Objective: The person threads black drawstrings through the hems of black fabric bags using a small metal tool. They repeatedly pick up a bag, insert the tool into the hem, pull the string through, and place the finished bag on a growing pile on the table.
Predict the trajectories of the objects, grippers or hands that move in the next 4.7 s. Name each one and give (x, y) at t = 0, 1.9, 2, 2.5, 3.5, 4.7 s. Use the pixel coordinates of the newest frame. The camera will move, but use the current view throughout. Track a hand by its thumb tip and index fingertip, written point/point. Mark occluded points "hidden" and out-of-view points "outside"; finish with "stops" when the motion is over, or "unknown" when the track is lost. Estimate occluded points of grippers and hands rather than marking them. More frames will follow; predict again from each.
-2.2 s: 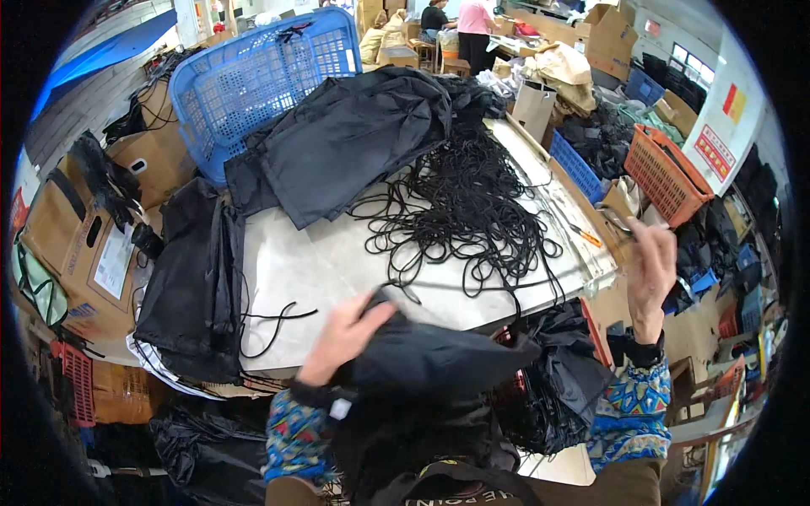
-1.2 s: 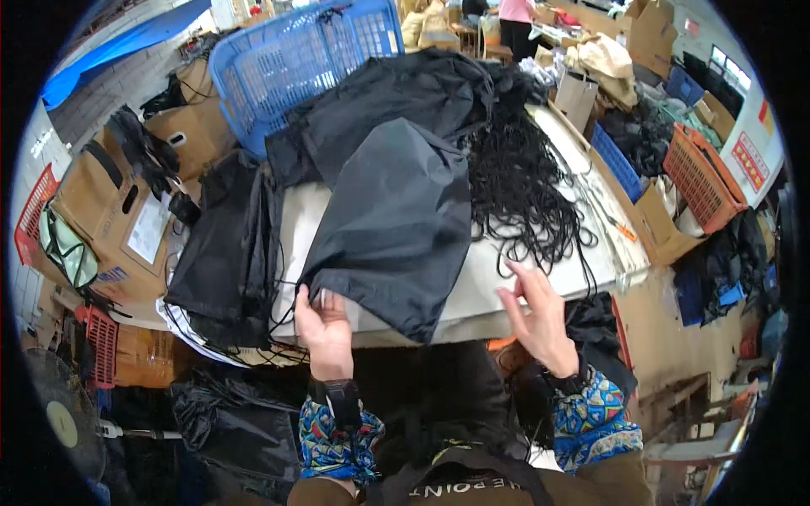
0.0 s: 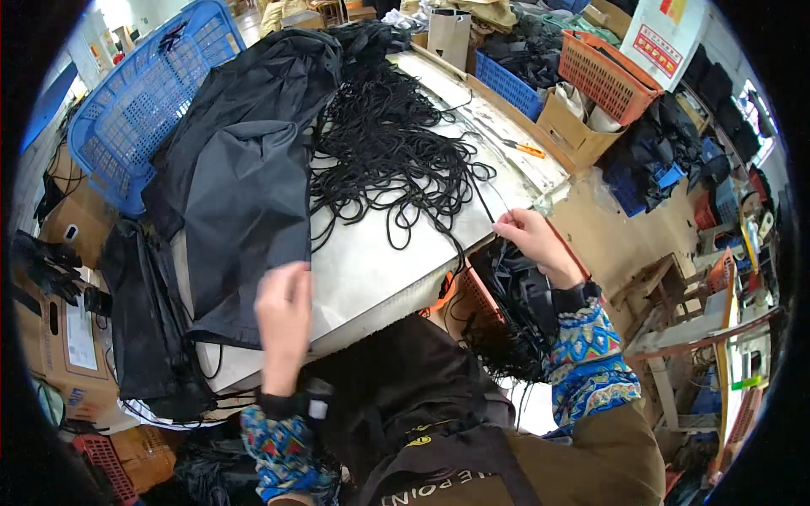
black fabric bag: (249, 228) (249, 228) (249, 228) (249, 228) (264, 240) (256, 241)
thin metal threading tool: (500, 202) (361, 336) (361, 336) (357, 366) (327, 318) (383, 331)
black drawstring: (481, 202) (375, 295) (375, 294) (361, 307) (388, 287) (380, 285)
left hand: (308, 282)/(301, 266) (323, 339)/(328, 334) (323, 340)/(328, 334) (274, 335)/(286, 329) (309, 331)/(316, 347) (294, 318)/(305, 330)
right hand: (496, 227)/(500, 229) (387, 355)/(369, 342) (388, 356)/(370, 343) (402, 365)/(376, 357) (351, 343)/(348, 328) (378, 334)/(347, 319)

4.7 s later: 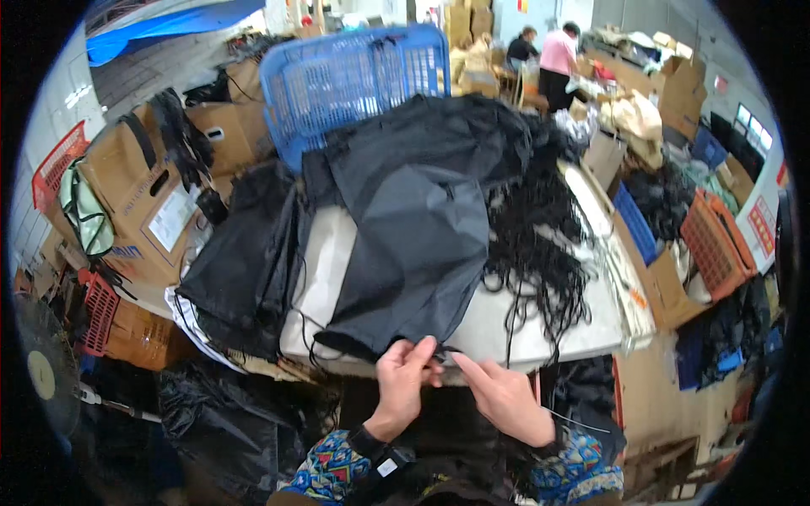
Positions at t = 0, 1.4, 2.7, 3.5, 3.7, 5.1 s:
black fabric bag: (411, 259) (478, 259) (500, 266) (490, 270) (490, 272) (476, 267)
thin metal threading tool: (487, 382) (507, 358) hidden (502, 358) (501, 354) (489, 381)
black drawstring: (506, 348) (356, 309) (625, 384) (508, 370) (506, 359) (477, 373)
left hand: (425, 337)/(424, 350) (418, 279)/(428, 302) (429, 326)/(428, 313) (486, 375)/(487, 375) (479, 363)/(485, 367) (429, 319)/(433, 337)
right hand: (480, 382)/(468, 360) (525, 362)/(523, 354) (720, 390)/(722, 382) (494, 382)/(494, 380) (501, 376)/(502, 375) (530, 408)/(531, 399)

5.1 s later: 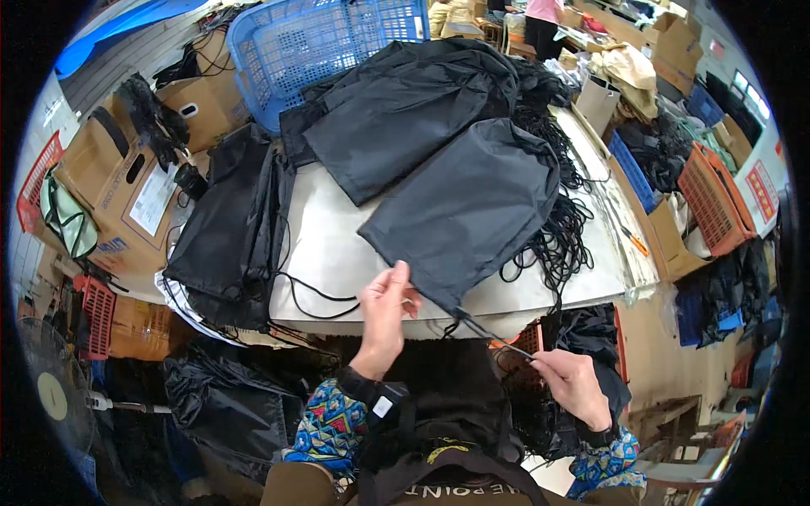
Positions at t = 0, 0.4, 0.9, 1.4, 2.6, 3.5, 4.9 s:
black fabric bag: (466, 213) (509, 230) (492, 223) (521, 239) (456, 325) (377, 383) (410, 204)
thin metal threading tool: (487, 335) (485, 342) (476, 327) (432, 247) (615, 213) hidden (482, 269)
black drawstring: (475, 326) (495, 346) (510, 378) (552, 388) (657, 200) (423, 298) hidden
left hand: (419, 271)/(425, 290) (463, 298)/(468, 315) (448, 282)/(456, 296) (465, 284)/(472, 297) (483, 243)/(456, 203) (234, 332)/(251, 351) (367, 287)/(379, 278)
right hand: (533, 363)/(533, 353) (489, 358)/(487, 356) (513, 352)/(503, 364) (550, 361)/(544, 374) (697, 182)/(684, 159) (595, 236)/(583, 218) (484, 293)/(500, 257)

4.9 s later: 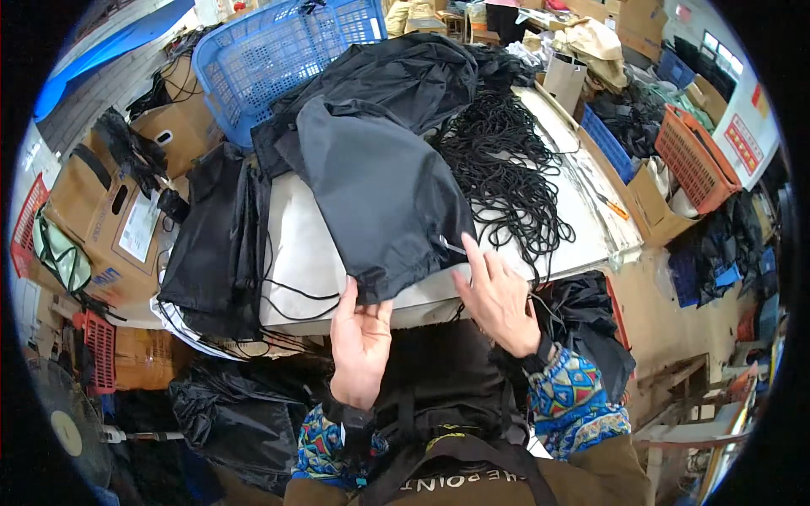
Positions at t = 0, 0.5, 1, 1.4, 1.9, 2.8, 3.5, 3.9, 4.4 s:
black fabric bag: (380, 196) (373, 215) (262, 212) (206, 231) (229, 253) (210, 246) stops
thin metal threading tool: (456, 249) (477, 257) (476, 334) (474, 318) hidden hidden (490, 307) (447, 323) (431, 332)
black drawstring: hidden hidden hidden hidden hidden (411, 165) (407, 270) (444, 262) (470, 302)
left hand: (347, 280)/(357, 270) (298, 291)/(309, 293) (197, 275)/(197, 275) (168, 256)/(156, 261) (219, 225)/(215, 215) (391, 192)/(390, 183) (151, 332)/(157, 310) (409, 319)/(420, 313) (414, 333)/(422, 330)
right hand: (462, 273)/(471, 235) (491, 271)/(478, 247) (459, 341)/(464, 308) (474, 326)/(476, 310) (491, 314)/(496, 310) (536, 222)/(527, 204) (499, 283)/(473, 299) (461, 338)/(446, 329) (454, 348)/(447, 333)

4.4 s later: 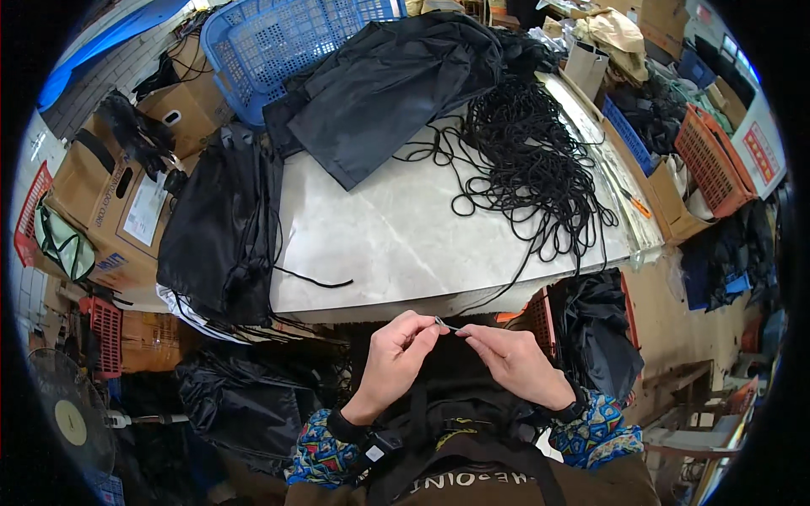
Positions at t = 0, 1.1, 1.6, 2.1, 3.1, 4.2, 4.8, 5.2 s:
black fabric bag: (386, 101) (386, 101) (384, 86) (441, 215) (452, 202) (449, 205) (461, 207) (442, 195)
thin metal threading tool: (451, 328) (471, 379) (490, 309) (529, 300) (461, 294) (542, 363) (493, 309) (493, 286)
black drawstring: (494, 297) (489, 267) (526, 268) (449, 265) (521, 290) (526, 289) (493, 311) (506, 290)
left hand: (434, 328)/(442, 325) (463, 271)/(461, 272) (355, 171)/(353, 158) (415, 330)/(405, 318) (440, 308)/(448, 314) (448, 302)/(456, 306) (467, 296)/(472, 306) (436, 262)/(440, 276)
right hand: (474, 345)/(468, 329) (491, 377)/(486, 374) (506, 322)/(490, 322) (473, 285)/(462, 270) (462, 309)/(465, 301) (468, 324)/(470, 319) (504, 318)/(502, 308) (536, 304)/(535, 298)

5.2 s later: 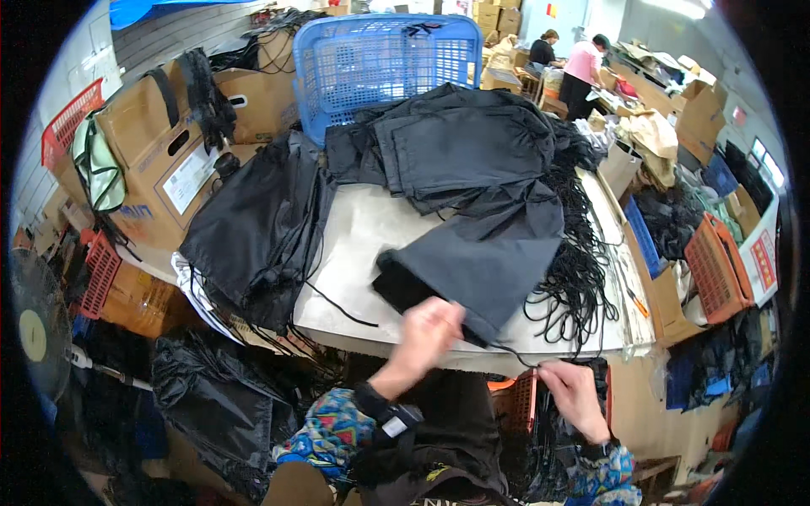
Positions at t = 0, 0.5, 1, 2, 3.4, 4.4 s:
black fabric bag: (481, 263) (540, 220) (531, 286) (506, 275) (505, 256) (538, 288)
thin metal threading tool: (506, 350) (561, 370) (602, 383) (503, 360) (480, 353) (442, 262)
black drawstring: (516, 355) (573, 289) (602, 383) (536, 341) (498, 363) (508, 377)
left hand: (466, 319)/(465, 332) (485, 314)/(489, 306) (440, 336)/(445, 333) (464, 368)/(464, 368) (459, 324)/(461, 326) (501, 342)/(494, 363)
right hand: (539, 371)/(538, 367) (569, 311)/(580, 285) (662, 383)/(651, 372) (490, 365)/(490, 366) (521, 396)/(525, 382) (514, 378)/(512, 379)

